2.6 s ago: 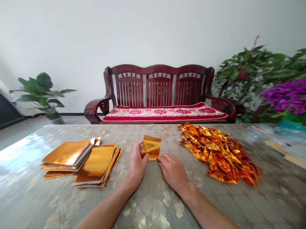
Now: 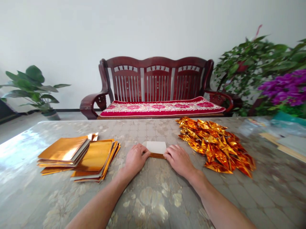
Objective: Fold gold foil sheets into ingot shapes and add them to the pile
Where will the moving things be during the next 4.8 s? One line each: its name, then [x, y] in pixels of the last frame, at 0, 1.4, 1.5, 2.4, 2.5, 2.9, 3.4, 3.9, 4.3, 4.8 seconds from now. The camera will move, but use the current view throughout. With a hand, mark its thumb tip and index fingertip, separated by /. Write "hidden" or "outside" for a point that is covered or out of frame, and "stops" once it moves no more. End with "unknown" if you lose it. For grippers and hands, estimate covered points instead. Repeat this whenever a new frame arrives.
left hand: [148, 151]/[148, 156] [148, 151]/[145, 156] [148, 151]/[145, 155] [149, 151]/[144, 155] [149, 151]/[144, 155] [149, 152]/[146, 156] [149, 151]/[145, 156] [149, 152]/[146, 154] [152, 157]/[155, 156] [150, 165]/[154, 159]
right hand: [165, 154]/[167, 157] [166, 151]/[168, 156] [166, 152]/[169, 156] [165, 152]/[168, 155] [166, 152]/[168, 155] [165, 152]/[169, 156] [166, 152]/[168, 155] [166, 152]/[168, 155] [164, 153]/[163, 152] [165, 160]/[161, 158]

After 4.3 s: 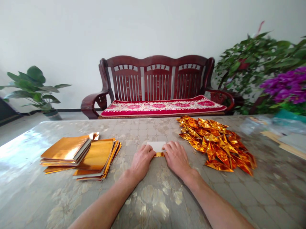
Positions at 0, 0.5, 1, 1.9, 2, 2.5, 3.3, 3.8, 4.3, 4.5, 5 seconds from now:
gold foil sheet: [157, 148] [157, 149] [157, 148] [161, 146] [161, 145] [159, 146] [157, 148] [157, 149] [156, 151] [154, 155] [157, 154]
left hand: [153, 156]/[156, 155] [151, 164]/[155, 158] [150, 158]/[150, 159] [151, 154]/[157, 149] [152, 153]/[157, 149] [153, 152]/[155, 152] [153, 154]/[153, 151] [150, 153]/[153, 151] [149, 152]/[153, 150] [146, 150]/[151, 144] [155, 158]/[157, 155]
right hand: [165, 151]/[164, 151] [166, 158]/[162, 157] [167, 153]/[168, 156] [169, 155]/[160, 156] [167, 156]/[158, 157] [166, 152]/[159, 152] [162, 152]/[156, 151] [162, 152]/[155, 150] [161, 154]/[155, 153] [159, 156]/[155, 155] [162, 156]/[157, 153]

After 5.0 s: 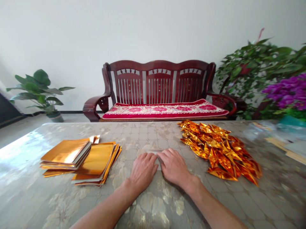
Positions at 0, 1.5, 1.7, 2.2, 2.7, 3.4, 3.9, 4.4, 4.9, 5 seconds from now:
left hand: [155, 163]/[158, 160] [153, 156]/[152, 158] [152, 157]/[151, 158] [150, 155]/[149, 157] [150, 154]/[148, 157] [150, 154]/[148, 157] [150, 154]/[147, 155] [153, 156]/[155, 157] [157, 163]/[159, 158] [159, 165]/[160, 158]
right hand: [163, 162]/[157, 158] [168, 154]/[166, 156] [168, 153]/[166, 154] [170, 153]/[168, 155] [171, 152]/[170, 156] [172, 153]/[171, 157] [172, 153]/[171, 157] [171, 153]/[171, 156] [171, 153]/[171, 155] [169, 154]/[168, 155]

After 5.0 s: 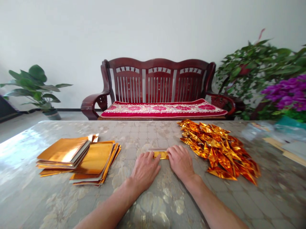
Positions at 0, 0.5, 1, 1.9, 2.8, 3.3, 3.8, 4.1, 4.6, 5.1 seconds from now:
gold foil sheet: [161, 154] [159, 155] [160, 154] [161, 157] [157, 159] stops
left hand: [159, 165]/[160, 157] [156, 166]/[157, 157] [153, 167]/[154, 157] [153, 164]/[157, 164] [152, 155]/[152, 156] [151, 156]/[151, 160] [150, 156]/[151, 160] [151, 157]/[151, 160] [153, 157]/[151, 160] [154, 157]/[151, 161]
right hand: [169, 153]/[168, 154] [163, 169]/[162, 156] [172, 165]/[167, 157] [165, 162]/[164, 166] [161, 160]/[162, 163] [160, 158]/[162, 161] [162, 157]/[162, 161] [162, 158]/[162, 160] [163, 157]/[163, 161] [163, 154]/[163, 161]

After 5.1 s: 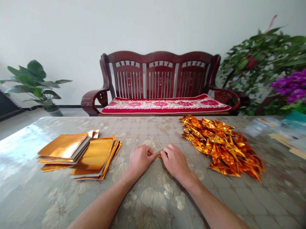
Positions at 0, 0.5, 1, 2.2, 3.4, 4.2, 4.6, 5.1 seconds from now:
gold foil sheet: [159, 155] [160, 154] [159, 154] [159, 153] [164, 151] [166, 157] [166, 157] [167, 160]
left hand: [155, 153]/[152, 157] [154, 154]/[152, 157] [154, 154]/[152, 157] [151, 162]/[157, 159] [161, 165]/[165, 161] [167, 170]/[167, 169] [166, 171]/[168, 168] [165, 168]/[169, 160]
right hand: [164, 150]/[164, 157] [165, 151]/[166, 157] [165, 151]/[167, 157] [165, 151]/[166, 154] [169, 154]/[169, 155] [173, 152]/[175, 153] [173, 151]/[172, 152] [170, 152]/[169, 153]

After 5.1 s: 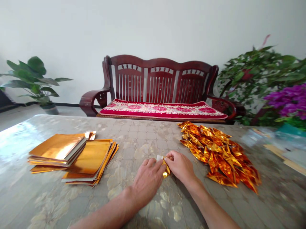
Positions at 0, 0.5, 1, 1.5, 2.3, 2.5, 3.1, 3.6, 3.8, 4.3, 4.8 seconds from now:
left hand: [162, 174]/[167, 167] [161, 175]/[166, 168] [162, 175]/[166, 167] [161, 173]/[165, 167] [161, 174]/[164, 166] [161, 174]/[163, 165] [162, 174]/[161, 163] stops
right hand: [168, 158]/[167, 159] [167, 158]/[166, 159] [166, 158]/[164, 160] [166, 158]/[163, 159] [166, 159]/[163, 161] [165, 159]/[162, 161] [167, 163]/[163, 164] [171, 163]/[162, 156] [172, 163]/[164, 152] stops

